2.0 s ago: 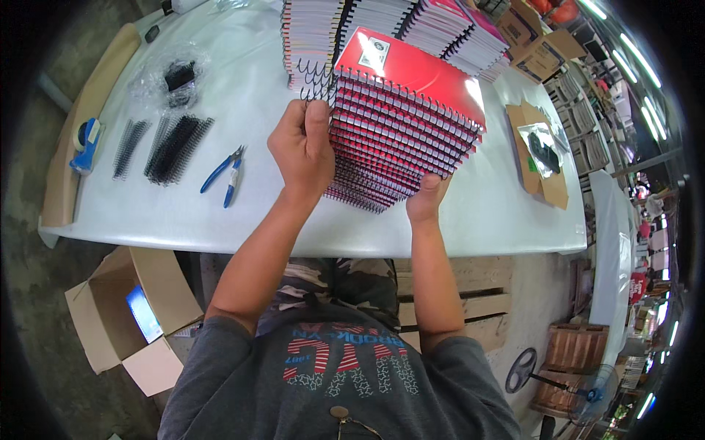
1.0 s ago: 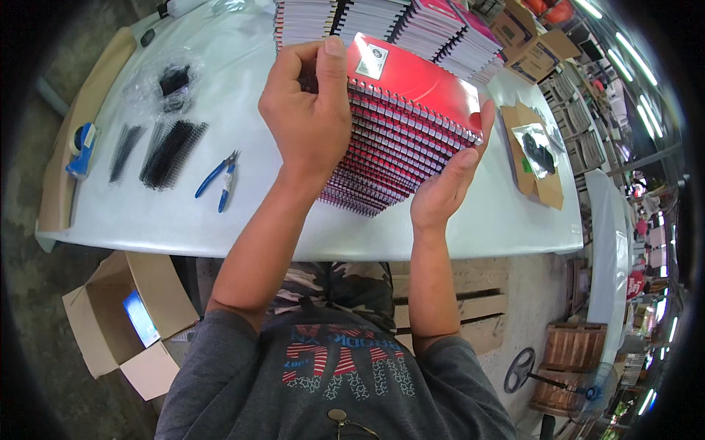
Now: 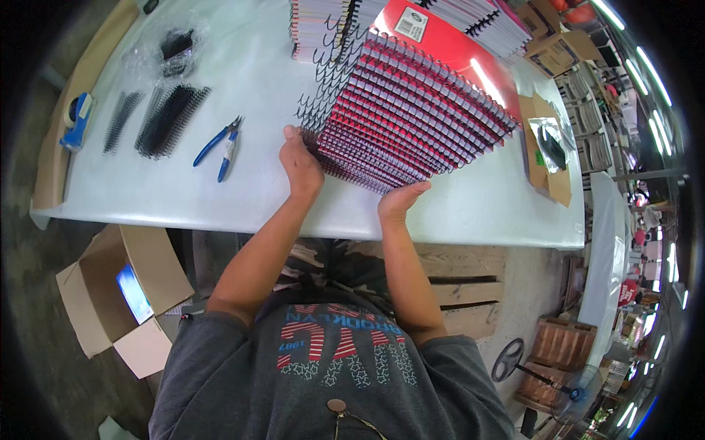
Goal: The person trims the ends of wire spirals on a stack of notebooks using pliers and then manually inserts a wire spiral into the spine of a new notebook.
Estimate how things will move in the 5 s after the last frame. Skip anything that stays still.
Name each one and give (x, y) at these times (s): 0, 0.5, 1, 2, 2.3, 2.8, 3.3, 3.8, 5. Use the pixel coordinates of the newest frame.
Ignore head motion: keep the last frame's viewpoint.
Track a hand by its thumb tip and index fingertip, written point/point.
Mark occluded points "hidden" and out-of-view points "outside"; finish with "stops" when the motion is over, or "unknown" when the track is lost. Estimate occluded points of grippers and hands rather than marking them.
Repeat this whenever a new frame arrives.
stack of red spiral notebooks: (410, 101) (412, 103) (411, 105) (406, 114) (376, 127) stops
blue-handled cutting pliers: (224, 144) (224, 144) (224, 144) (224, 144) (227, 145) (293, 188) (326, 198) (328, 201) (327, 194)
left hand: (286, 126)/(317, 134) (288, 127)/(309, 150) (291, 126)/(308, 151) (289, 111)/(305, 129) (243, 160)/(221, 137) (287, 179)/(312, 178) (314, 179)/(349, 190) (316, 183)/(352, 197) (315, 173)/(347, 193)
right hand: (429, 187)/(419, 147) (410, 180)/(411, 150) (400, 186)/(417, 149) (371, 210)/(395, 175) (383, 267)/(395, 216) (305, 152)/(300, 133) (317, 161)/(318, 145) (320, 150)/(319, 147) (325, 142)/(321, 142)

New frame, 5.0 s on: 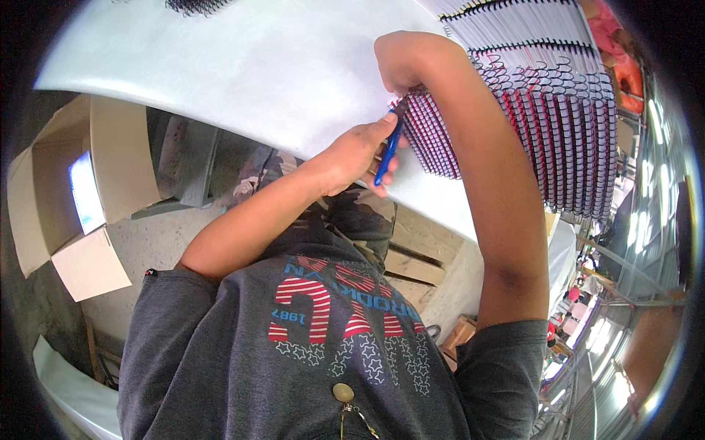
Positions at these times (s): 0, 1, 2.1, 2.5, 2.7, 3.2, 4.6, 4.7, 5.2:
blue-handled cutting pliers: (390, 141) (392, 140) (406, 144) (408, 145) (408, 144) (410, 139) (434, 143) (426, 140) (433, 143)
left hand: (393, 114)/(403, 148) (393, 111)/(406, 149) (404, 110)/(421, 149) (409, 115)/(422, 151) (409, 117)/(419, 149) (411, 100)/(428, 141) (433, 107)/(448, 150) (424, 105)/(443, 149) (432, 106)/(451, 153)
right hand: (409, 88)/(401, 84) (405, 76)/(403, 70) (424, 81)/(423, 79) (428, 90)/(421, 84) (427, 89)/(410, 85) (432, 80)/(411, 78) (469, 81)/(466, 73) (465, 76)/(464, 65) (474, 79)/(474, 66)

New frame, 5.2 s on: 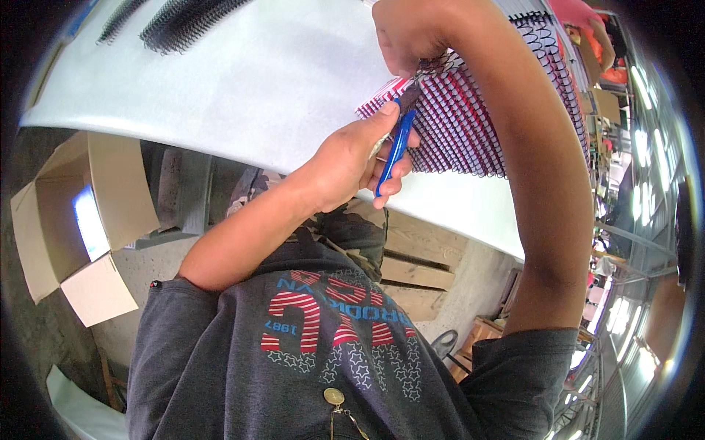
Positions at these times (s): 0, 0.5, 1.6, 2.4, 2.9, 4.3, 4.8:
blue-handled cutting pliers: (395, 139) (402, 140) (417, 137) (427, 135) (436, 141) (460, 123) (465, 134)
left hand: (386, 103)/(419, 146) (399, 105)/(421, 146) (407, 95)/(435, 146) (424, 88)/(454, 139) (434, 94)/(459, 144) (450, 79)/(477, 131) (460, 86)/(476, 143)
right hand: (424, 69)/(425, 58) (426, 62)/(426, 53) (448, 65)/(454, 48) (460, 58)/(456, 50) (463, 56)/(462, 48) (479, 49)/(473, 32) (471, 54)/(469, 34)

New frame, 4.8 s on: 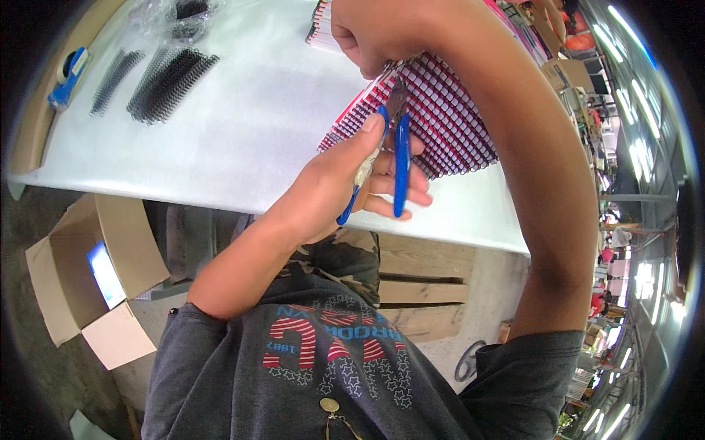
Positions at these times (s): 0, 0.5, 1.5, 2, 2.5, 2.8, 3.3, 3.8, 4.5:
blue-handled cutting pliers: (386, 145) (384, 134) (390, 129) (406, 116) (418, 118) (407, 113) (224, 113) (225, 129) (225, 129)
bunch of black wire offcuts: hidden hidden hidden (367, 42) (364, 35) (364, 26) (311, 79) (252, 153) hidden
left hand: (371, 105)/(412, 149) (356, 95)/(411, 135) (347, 79)/(423, 125) (374, 67)/(439, 114) (393, 67)/(449, 118) (376, 65)/(439, 116) (238, 125)/(215, 110) (234, 134)/(256, 125) (219, 44)/(214, 37)
right hand: (383, 70)/(381, 52) (384, 61)/(382, 48) (355, 34)/(362, 24) (343, 38)/(351, 32) (339, 24)/(346, 24) (327, 17)/(337, 17) (259, 72)/(267, 66) (246, 156)/(250, 128) (265, 159)/(280, 121)

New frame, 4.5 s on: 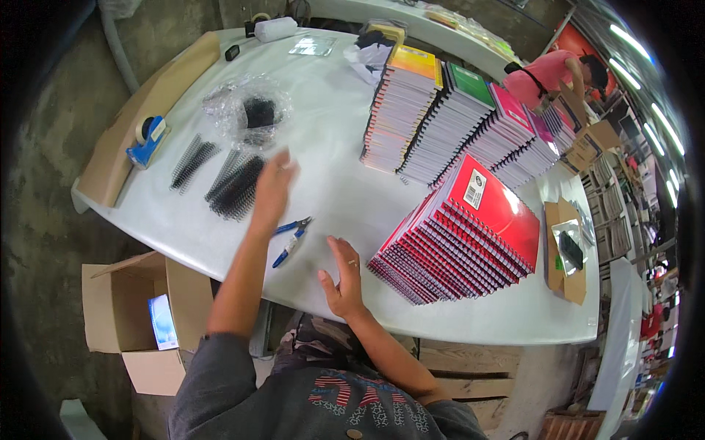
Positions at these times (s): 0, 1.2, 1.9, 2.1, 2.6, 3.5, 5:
blue-handled cutting pliers: (292, 238) (415, 238) (410, 246) (404, 279) (400, 273) (403, 251) (380, 285)
left hand: (284, 162)/(279, 151) (426, 256)/(413, 241) (421, 263)/(405, 245) (383, 247)/(436, 269) (385, 246)/(423, 258) (387, 250)/(418, 273) (364, 250)/(417, 283)
right hand: (321, 271)/(335, 240) (468, 226)/(474, 213) (464, 232)/(475, 212) (463, 235)/(473, 211) (461, 238)/(470, 202) (460, 245)/(471, 198) (460, 254)/(459, 196)

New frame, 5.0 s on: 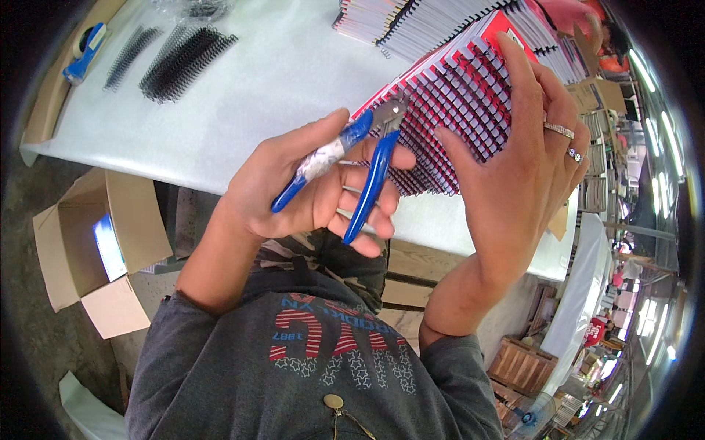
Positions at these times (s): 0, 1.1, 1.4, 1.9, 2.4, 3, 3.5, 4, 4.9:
blue-handled cutting pliers: (355, 159) (348, 155) (363, 133) (356, 139) (343, 170) (340, 163) (339, 167) (338, 167) (328, 171)
left hand: (334, 106)/(408, 162) (327, 106)/(392, 150) (366, 141)/(356, 120) (361, 150)/(347, 120) (321, 124)/(380, 157) (325, 123)/(374, 153) (325, 130)/(374, 160) (333, 141)/(366, 160) (322, 140)/(361, 166)
right hand: (470, 134)/(493, 42) (447, 141)/(488, 40) (449, 143)/(474, 43) (448, 138)/(489, 48) (451, 136)/(483, 51) (455, 136)/(483, 49) (453, 137)/(488, 53) stops

